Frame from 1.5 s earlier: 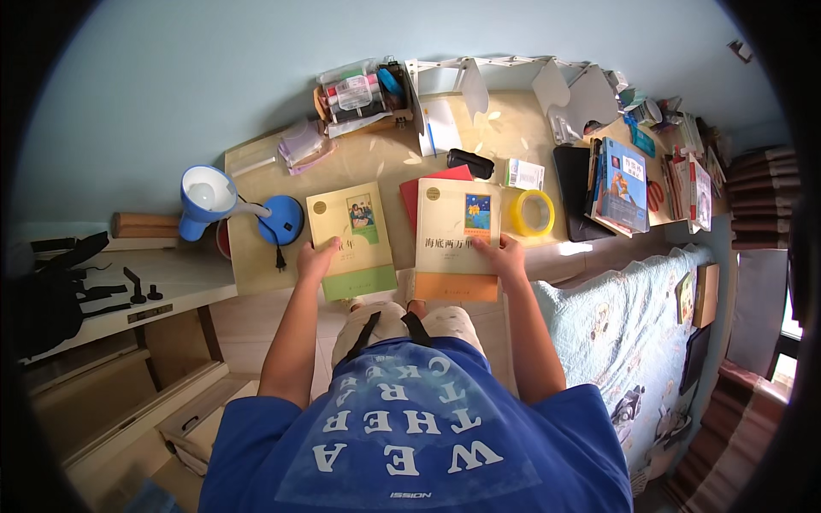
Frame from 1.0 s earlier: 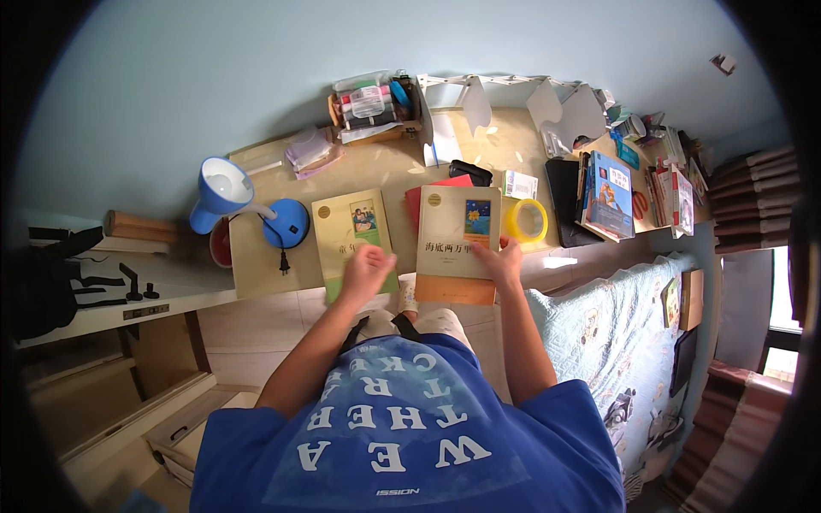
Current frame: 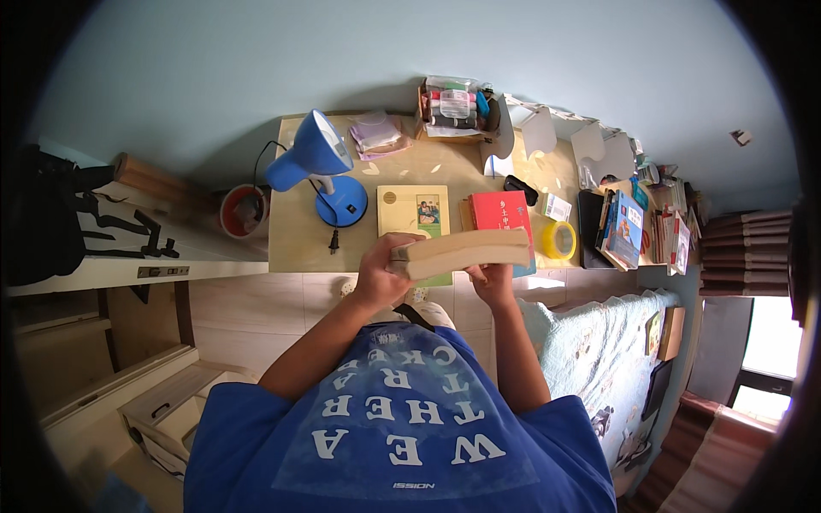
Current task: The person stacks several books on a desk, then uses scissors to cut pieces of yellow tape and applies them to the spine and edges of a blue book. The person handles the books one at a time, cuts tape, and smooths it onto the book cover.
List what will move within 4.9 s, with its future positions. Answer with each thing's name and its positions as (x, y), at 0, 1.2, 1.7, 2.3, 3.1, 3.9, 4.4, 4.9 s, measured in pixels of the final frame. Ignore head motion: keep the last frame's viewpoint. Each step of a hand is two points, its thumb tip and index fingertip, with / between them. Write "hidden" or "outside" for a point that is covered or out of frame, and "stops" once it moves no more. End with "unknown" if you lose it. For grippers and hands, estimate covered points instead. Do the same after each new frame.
cream and orange book: (464, 253) (410, 237) (414, 240) (413, 250) (414, 266) (435, 257) (426, 230) (416, 235)
stack of books with yellow-green top cover: (413, 221) hidden hidden hidden (410, 211) (431, 230) (418, 183) hidden
left hand: (431, 270)/(414, 244) (395, 240)/(372, 238) (395, 240)/(374, 249) (395, 248)/(390, 251) (400, 294)/(393, 268) (414, 275)/(395, 217) (408, 241)/(402, 208) (398, 224)/(390, 225)
right hand: (462, 266)/(474, 243) (418, 230)/(448, 231) (427, 234)/(443, 223) (425, 243)/(431, 248) (423, 285)/(428, 268) (452, 257)/(461, 218) (448, 236)/(453, 199) (430, 220)/(430, 220)

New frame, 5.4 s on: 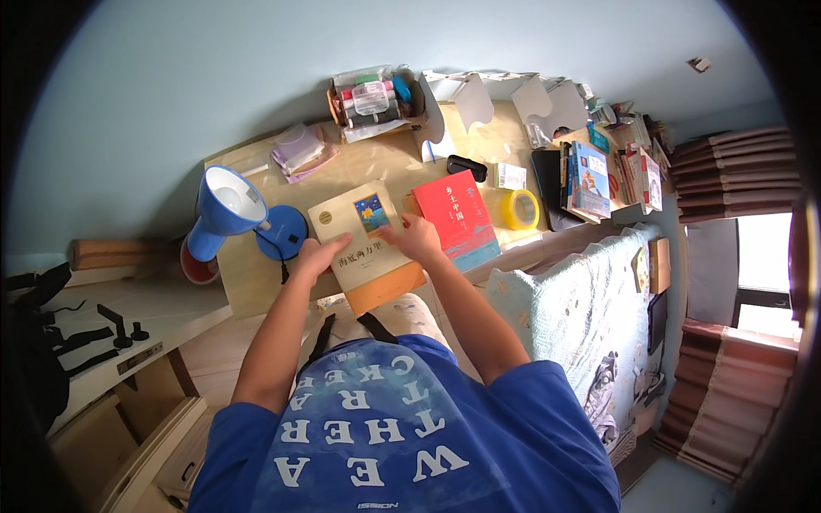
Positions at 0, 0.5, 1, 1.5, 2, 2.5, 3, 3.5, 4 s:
red and teal book: (458, 221) (458, 221) (464, 220) (501, 227) (490, 241) (447, 281) (434, 287) (434, 267) (429, 275)
left hand: (347, 237)/(339, 250) (423, 274)/(416, 281) (473, 254)/(448, 246) (483, 239)/(476, 233) (478, 273)/(463, 254) (426, 260)/(449, 236) (419, 263)/(437, 241) (367, 255)/(405, 241) (391, 274)/(404, 257)
right hand: (383, 230)/(402, 226) (479, 232)/(498, 223) (475, 237)/(484, 229) (516, 241)/(510, 233) (516, 236)/(484, 232) (469, 254)/(434, 261) (459, 265)/(424, 272) (510, 254)/(465, 251) (494, 251)/(447, 251)

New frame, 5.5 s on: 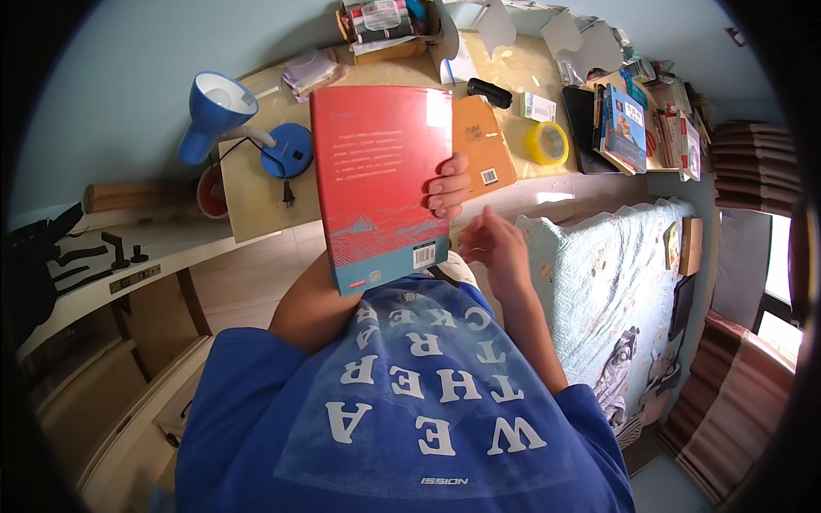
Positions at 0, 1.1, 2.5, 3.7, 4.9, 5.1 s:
red and teal book: (384, 187) (402, 190) (383, 180) (403, 169) (376, 166) (371, 168)
left hand: (437, 148)/(436, 172) (421, 158)/(439, 184) (390, 153)/(405, 171) (329, 146)/(377, 145) (369, 164)/(347, 168) (368, 165)/(341, 170)
right hand: (490, 208)/(473, 229) (450, 222)/(443, 238) (439, 232)/(440, 210) (492, 223)/(488, 218) (433, 194)/(441, 184) (473, 180)/(485, 173)

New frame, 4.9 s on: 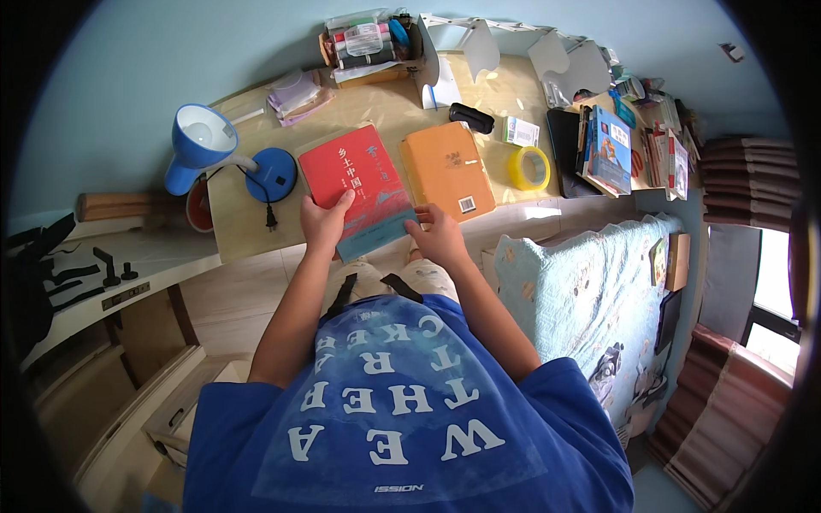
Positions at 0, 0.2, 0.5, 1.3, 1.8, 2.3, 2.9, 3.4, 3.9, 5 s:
red and teal book: (357, 191) (352, 193) (343, 192) (331, 183) (331, 183) (331, 183) (331, 183) hidden hidden hidden
thick orange-brown book: (448, 173) (448, 173) (447, 175) (456, 165) (440, 172) (381, 208) (349, 182) stops
left hand: (348, 192)/(328, 193) (347, 193)/(322, 196) (332, 204)/(302, 194) (444, 207)/(435, 213) (395, 165)/(418, 175) (358, 212)/(374, 193) (339, 182)/(328, 174) (322, 180)/(330, 183) (300, 200)/(306, 190) (317, 208)/(313, 198)
right hand: (410, 222)/(419, 211) (452, 207)/(464, 199) (467, 201)/(473, 209) (477, 196)/(486, 191) (479, 220)/(498, 193) (429, 196)/(429, 178) (381, 172)/(387, 175) (379, 171)/(388, 174) (406, 153)/(410, 166) (460, 190)/(440, 196)

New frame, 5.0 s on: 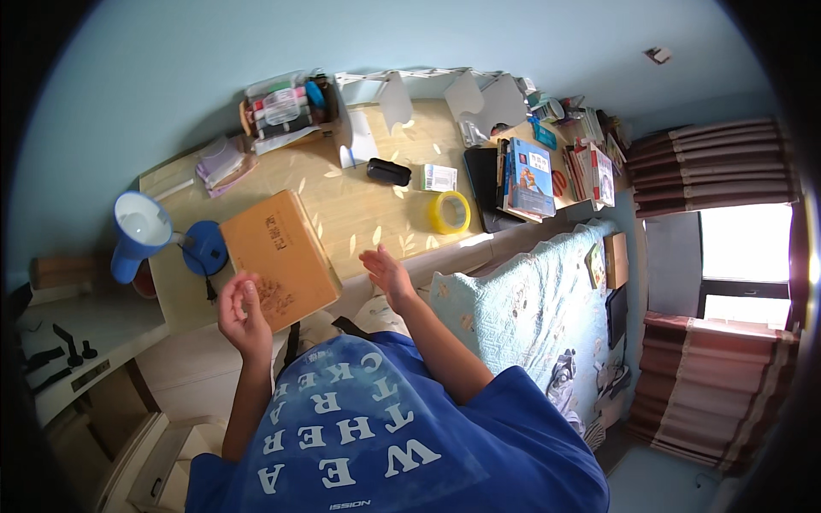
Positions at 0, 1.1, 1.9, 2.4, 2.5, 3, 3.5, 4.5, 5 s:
blue paperback book: (531, 177) (531, 177) (538, 183) (563, 162) (565, 164) (552, 191) (524, 211) (514, 207) (516, 213)
left hand: (249, 285)/(245, 274) (511, 212)/(504, 217) (514, 187)/(504, 200) (521, 161)/(516, 157) (517, 163)/(511, 157) (475, 191)/(495, 185) (456, 188)/(485, 181) (463, 170)/(468, 185) (467, 178)/(465, 191)
right hand: (381, 245)/(365, 252) (545, 211)/(544, 215) (541, 195)/(539, 193) (566, 194)/(577, 174) (566, 195)/(583, 169) (548, 262)/(546, 239) (524, 253)/(521, 235) (536, 202)/(535, 206) (532, 204)/(530, 211)

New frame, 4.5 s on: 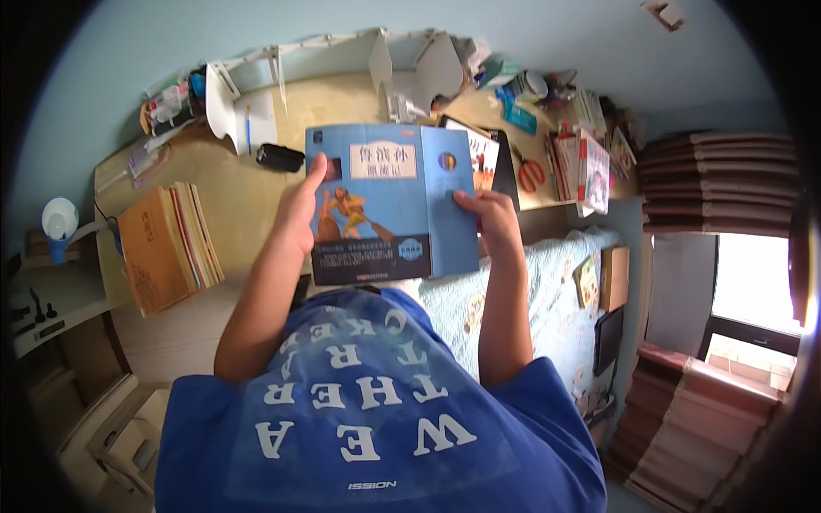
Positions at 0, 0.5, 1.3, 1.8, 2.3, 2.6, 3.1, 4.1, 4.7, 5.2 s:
blue paperback book: (378, 203) (400, 211) (497, 163) (468, 168) (478, 159) stops
yellow tape roll: (350, 202) (350, 202) (350, 202) (350, 202) (343, 201) (414, 193) (542, 195) (543, 193) (547, 183) (544, 181)
left hand: (322, 154)/(347, 171) (345, 163)/(357, 179) (429, 141)/(421, 158) (392, 182)/(380, 181) (356, 214)/(342, 212) (401, 201)/(396, 202) (519, 219)/(512, 213) (531, 229)/(524, 200) (529, 224)/(525, 196) (524, 227)/(524, 195)
right hand: (458, 196)/(459, 202) (459, 200)/(459, 209) (514, 178)/(514, 184) (488, 185)/(485, 186) (500, 171)/(499, 172) (506, 176)/(503, 178) (522, 163)/(512, 193) (534, 175)/(521, 174) (536, 212)/(543, 184) (538, 203)/(545, 192)

